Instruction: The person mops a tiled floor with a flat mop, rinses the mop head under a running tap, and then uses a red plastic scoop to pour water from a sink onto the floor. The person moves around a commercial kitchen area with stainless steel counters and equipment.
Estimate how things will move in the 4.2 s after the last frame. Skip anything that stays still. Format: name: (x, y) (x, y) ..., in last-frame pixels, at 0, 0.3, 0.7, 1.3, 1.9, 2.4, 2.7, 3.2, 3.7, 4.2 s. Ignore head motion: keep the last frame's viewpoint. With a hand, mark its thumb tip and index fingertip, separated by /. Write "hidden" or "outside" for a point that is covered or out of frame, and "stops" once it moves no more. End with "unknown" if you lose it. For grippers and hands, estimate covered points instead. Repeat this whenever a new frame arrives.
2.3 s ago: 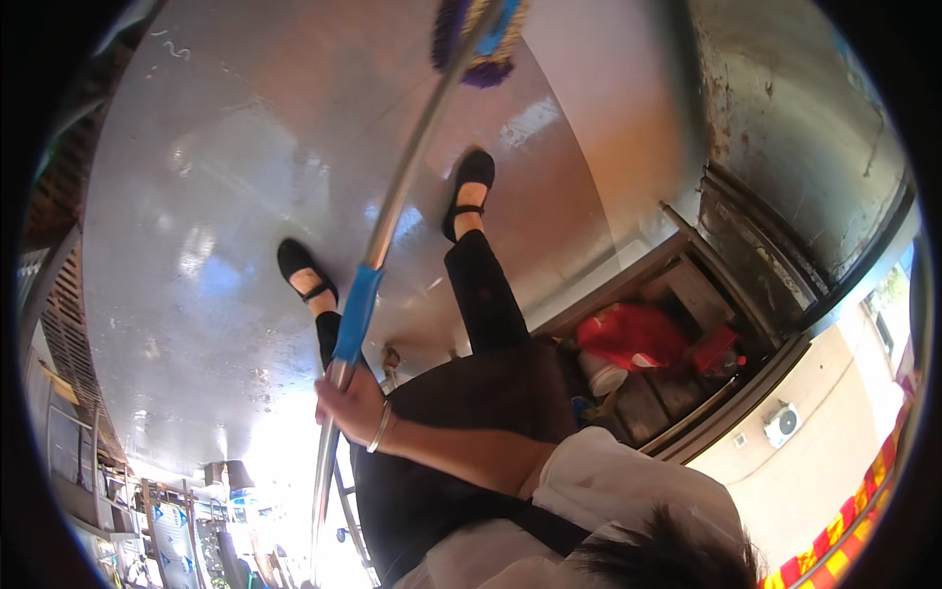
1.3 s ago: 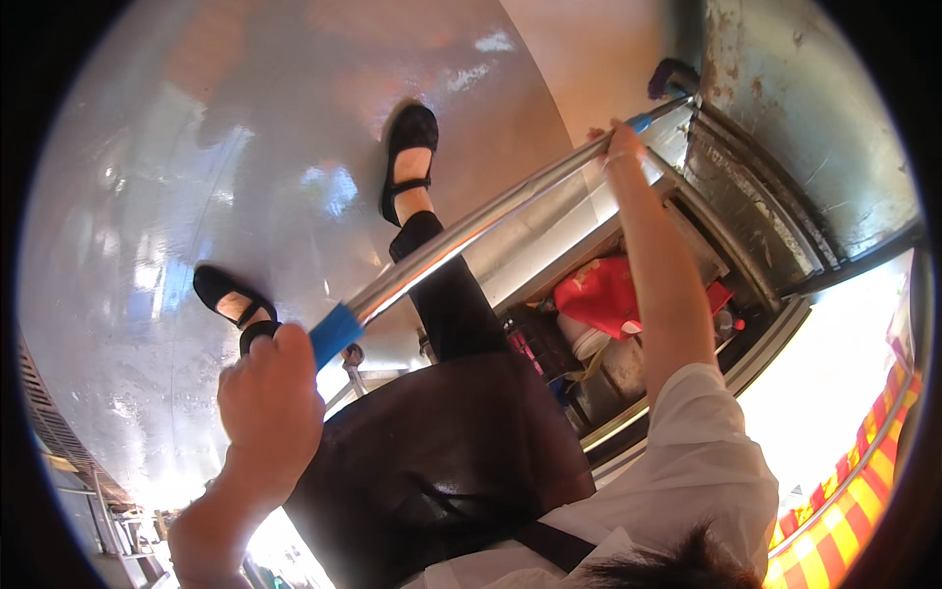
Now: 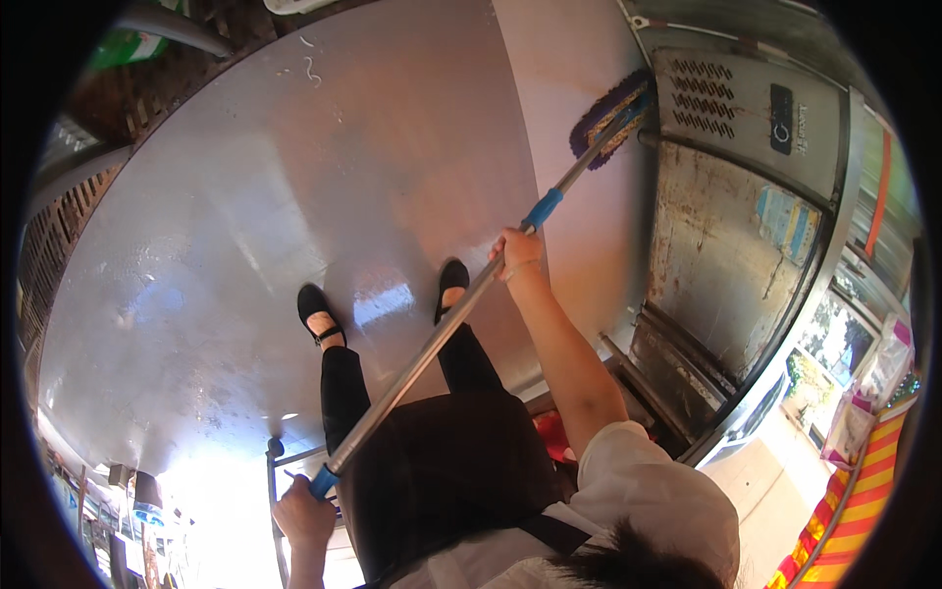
flat mop with steel and blue handle: (478, 286) (437, 308) (321, 370) (224, 492) (349, 503) (500, 556) outside hidden outside outside
left hand: (309, 498)/(309, 494) (360, 550)/(353, 548) outside outside unknown
right hand: (503, 228)/(508, 230) (449, 232)/(456, 231) (308, 439)/(322, 426) (247, 506)/(236, 505) (345, 437)/(342, 437) (542, 407)/(540, 410) (345, 448)/(349, 457) (85, 500)/(86, 505) (153, 553)/(161, 561) (348, 503)/(341, 506)

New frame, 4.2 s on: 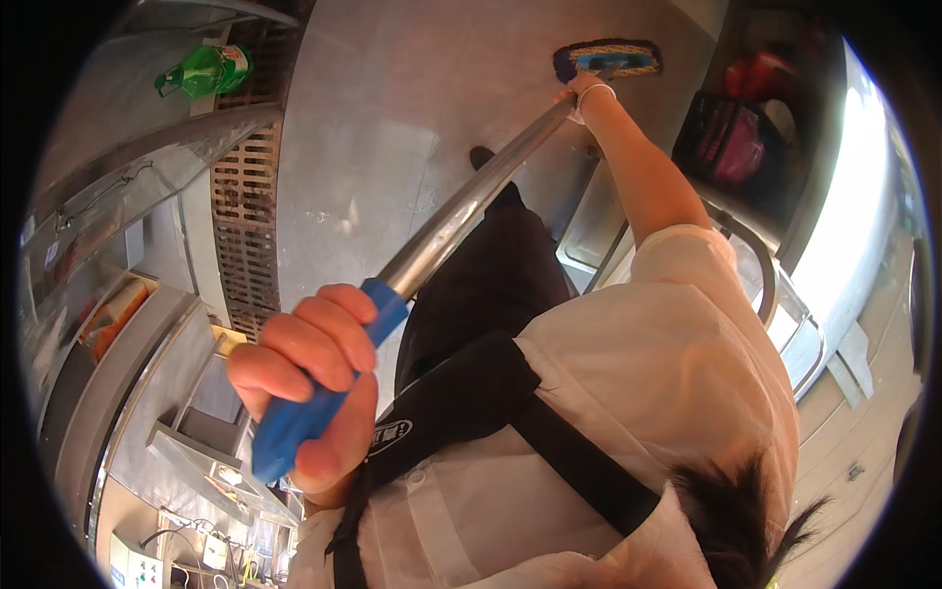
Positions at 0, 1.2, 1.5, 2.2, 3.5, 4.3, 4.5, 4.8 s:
flat mop with steel and blue handle: (515, 153) (374, 469) (438, 462) (389, 495) (525, 462) (387, 536) stops
left hand: (333, 488)/(297, 390) outside outside outside (486, 535)/(484, 538) outside outside outside
right hand: (571, 80)/(566, 84) (357, 363)/(368, 369) (463, 329)/(468, 334) (396, 411)/(398, 412) (565, 389)/(565, 390) (375, 481)/(377, 484) (376, 482)/(378, 483) (385, 474)/(389, 475)

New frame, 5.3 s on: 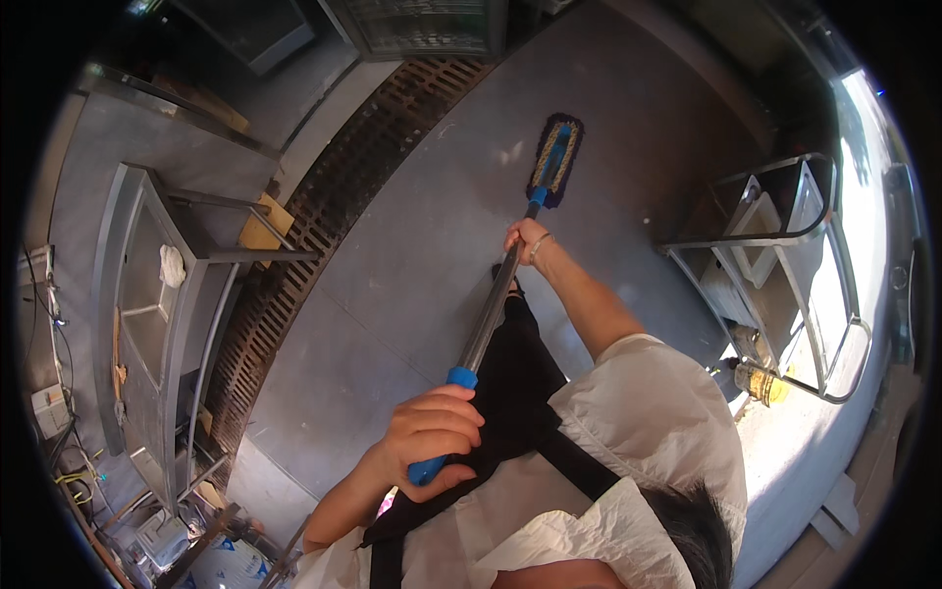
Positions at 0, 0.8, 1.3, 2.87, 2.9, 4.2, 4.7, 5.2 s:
flat mop with steel and blue handle: (505, 275) (453, 143) (298, 351) (375, 10) (374, 8) outside outside outside
left hand: (475, 468)/(460, 455) (377, 183)/(373, 186) (231, 554)/(245, 561) outside outside outside outside outside
right hand: (511, 226)/(514, 229) (478, 122)/(477, 123) (325, 318)/(325, 320) (425, 65)/(427, 64) (425, 63)/(426, 63) (399, 56)/(400, 56) (422, 39)/(424, 36) (417, 52)/(418, 52)

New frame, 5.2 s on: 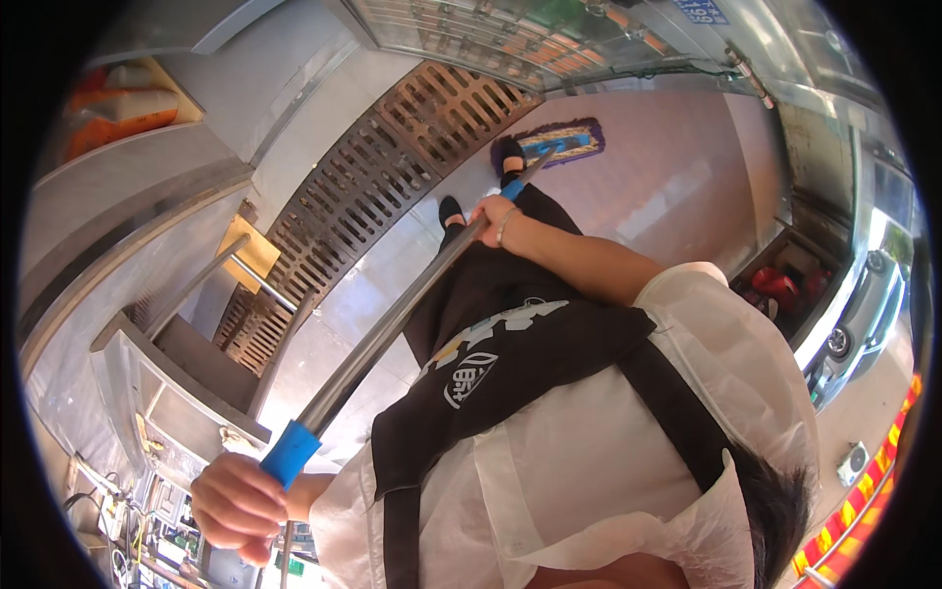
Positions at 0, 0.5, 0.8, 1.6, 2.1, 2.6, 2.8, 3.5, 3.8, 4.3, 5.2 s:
flat mop with steel and blue handle: (453, 252) (561, 199) (688, 158) (667, 306) (584, 457) (417, 417) (348, 333) (324, 426) (354, 460) (486, 485) (638, 493)
left hand: (265, 560)/(253, 535) (461, 487)/(432, 468) (728, 254)/(717, 254) (682, 500)/(674, 496) outside outside (405, 566)/(396, 559) outside outside outside (748, 553)/(751, 544)
right hand: (474, 209)/(476, 208) (555, 159)/(561, 163) (668, 107)/(673, 110) (631, 208)/(636, 206) (521, 348)/(531, 346) (364, 244)/(372, 239) (333, 182)/(342, 178) (330, 338)/(328, 342) (368, 363)/(369, 364) (461, 356)/(461, 354) (601, 433)/(601, 432)

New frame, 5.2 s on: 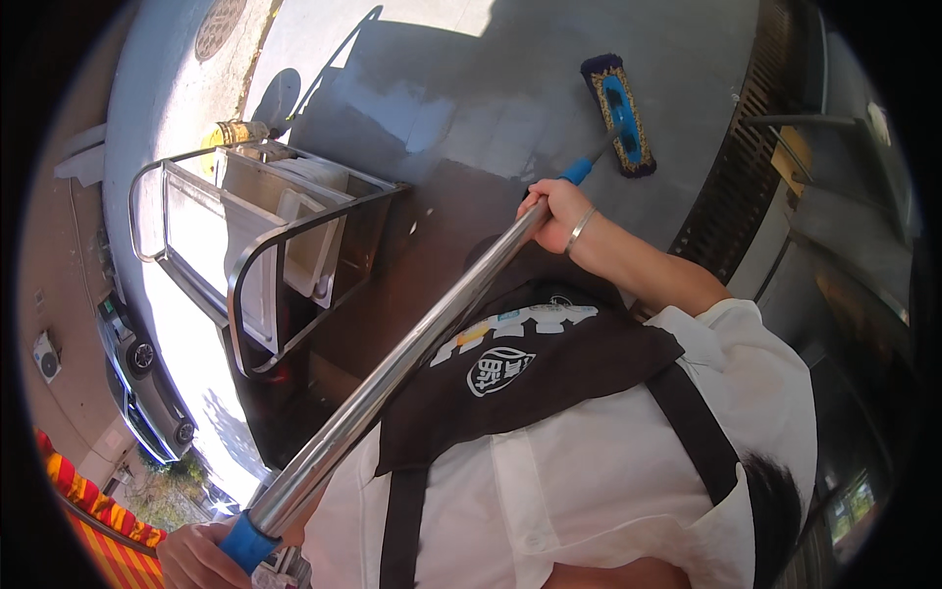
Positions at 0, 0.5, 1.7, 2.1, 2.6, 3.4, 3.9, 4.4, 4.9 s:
flat mop with steel and blue handle: (508, 246) (373, 359) (329, 428) (318, 423) (360, 433) (452, 360) (347, 465) (326, 415) (329, 410)
left hand: outside outside (285, 569)/(287, 566) (288, 566)/(293, 566) (297, 577)/(305, 581) (372, 490)/(379, 485) (306, 568)/(310, 568) (286, 545)/(289, 545) (250, 548)/(256, 549)
right hand: (530, 186)/(533, 190) (390, 263)/(393, 261) (350, 376)/(353, 373) (325, 379)/(326, 384) (363, 404)/(372, 397) (493, 261)/(496, 267) (364, 416)/(368, 413) (351, 352)/(353, 350) (365, 362)/(368, 357)

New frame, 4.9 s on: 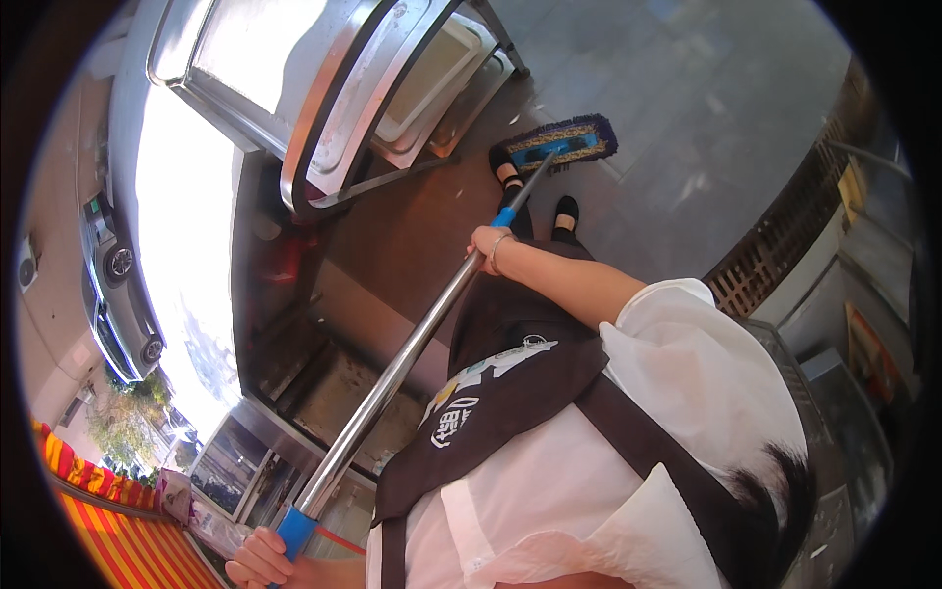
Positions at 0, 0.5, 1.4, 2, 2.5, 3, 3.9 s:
flat mop with steel and blue handle: (456, 284) (460, 210) (454, 238) (516, 144) (547, 84) (460, 80) hidden
left hand: (253, 587)/(264, 585) outside/(254, 581) outside (197, 544)/(199, 525) (340, 311)/(345, 298) unknown
right hand: (474, 241)/(478, 235) (457, 174)/(460, 169) (436, 205)/(438, 200) (511, 126)/(520, 128) (576, 69)/(578, 74) (505, 99)/(508, 99) outside

